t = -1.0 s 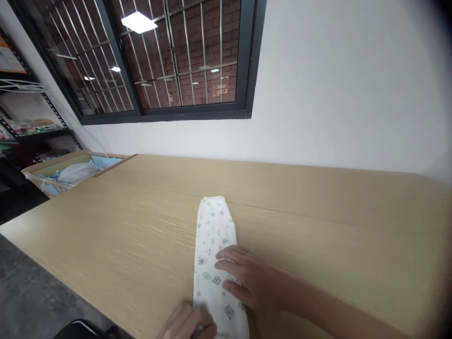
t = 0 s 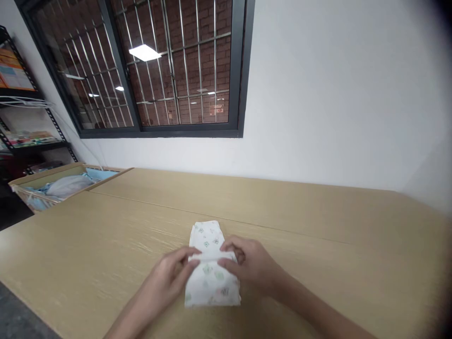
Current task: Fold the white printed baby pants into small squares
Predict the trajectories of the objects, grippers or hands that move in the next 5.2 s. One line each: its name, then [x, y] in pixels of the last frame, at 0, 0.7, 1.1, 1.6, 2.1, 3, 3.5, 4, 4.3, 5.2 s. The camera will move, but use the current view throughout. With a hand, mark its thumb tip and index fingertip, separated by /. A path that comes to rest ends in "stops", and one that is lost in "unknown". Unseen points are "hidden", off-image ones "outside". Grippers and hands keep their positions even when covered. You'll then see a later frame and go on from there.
white printed baby pants: [211, 267] [206, 233] [208, 243] [208, 257] [209, 251] [209, 244] [206, 231] [209, 231] [212, 224] [209, 232]
right hand: [222, 261]/[222, 258] [197, 254]/[187, 238] [193, 283]/[177, 267] [199, 240]/[192, 224] [220, 217]/[210, 216] [225, 273]/[217, 259] [217, 219]/[218, 227] [213, 218]/[210, 212] [200, 236]/[196, 220] [217, 248]/[207, 225]

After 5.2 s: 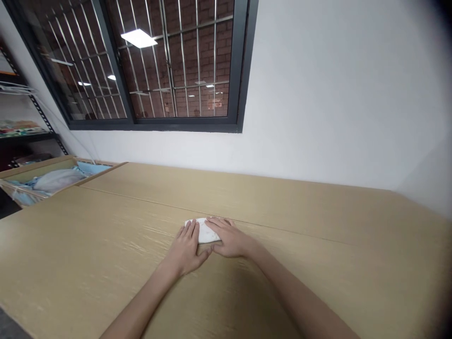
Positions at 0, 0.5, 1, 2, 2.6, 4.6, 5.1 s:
white printed baby pants: [205, 231] [208, 225] [211, 240] [206, 239] [210, 238] hidden hidden
left hand: [209, 249]/[198, 224] [198, 228]/[199, 231] [204, 245]/[201, 234] [224, 279]/[222, 251] [195, 235]/[194, 241] unknown
right hand: [213, 248]/[203, 223] [214, 218]/[217, 205] [217, 229]/[216, 210] [211, 232]/[203, 221] [226, 213]/[220, 212] unknown

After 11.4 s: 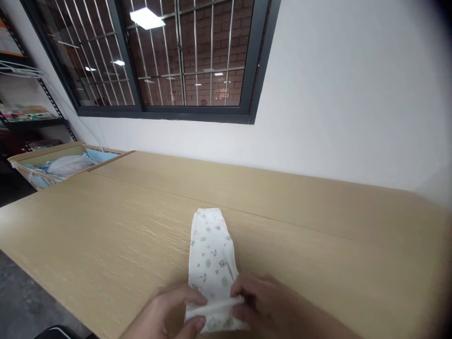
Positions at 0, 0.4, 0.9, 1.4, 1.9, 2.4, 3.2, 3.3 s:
white printed baby pants: [212, 268] [212, 242] [206, 237] [207, 244] [210, 240] [210, 226] [214, 217] [199, 213]
left hand: [195, 306]/[200, 289] [196, 214]/[200, 213] [220, 278]/[217, 255] [224, 297]/[214, 265] [193, 266]/[199, 265] [200, 243]/[197, 232] [207, 221]/[208, 205] [215, 228]/[218, 210]
right hand: [236, 304]/[236, 312] [220, 211]/[219, 216] [203, 235]/[194, 221] [201, 239]/[193, 223] [213, 229]/[207, 219] [225, 232]/[220, 231] [218, 211]/[214, 199] [213, 216]/[206, 203]

